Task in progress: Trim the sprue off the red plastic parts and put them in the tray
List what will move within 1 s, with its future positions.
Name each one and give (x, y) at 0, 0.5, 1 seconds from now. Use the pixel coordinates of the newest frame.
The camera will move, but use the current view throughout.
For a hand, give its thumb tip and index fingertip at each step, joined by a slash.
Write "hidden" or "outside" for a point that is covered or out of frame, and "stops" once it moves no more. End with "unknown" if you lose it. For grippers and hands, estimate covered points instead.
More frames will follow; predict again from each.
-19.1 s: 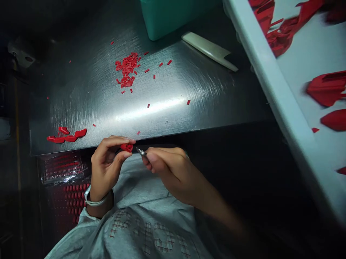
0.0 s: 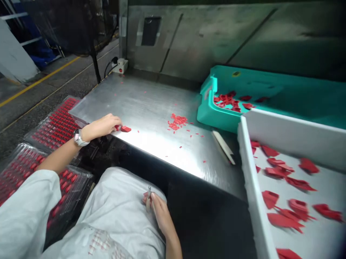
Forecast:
small metal sprue cutters: (149, 198) (154, 193) hidden
left hand: (117, 128)/(122, 129) (128, 134)/(129, 129) (128, 134)/(128, 135)
right hand: (152, 192)/(144, 197) (157, 184)/(149, 191) unknown

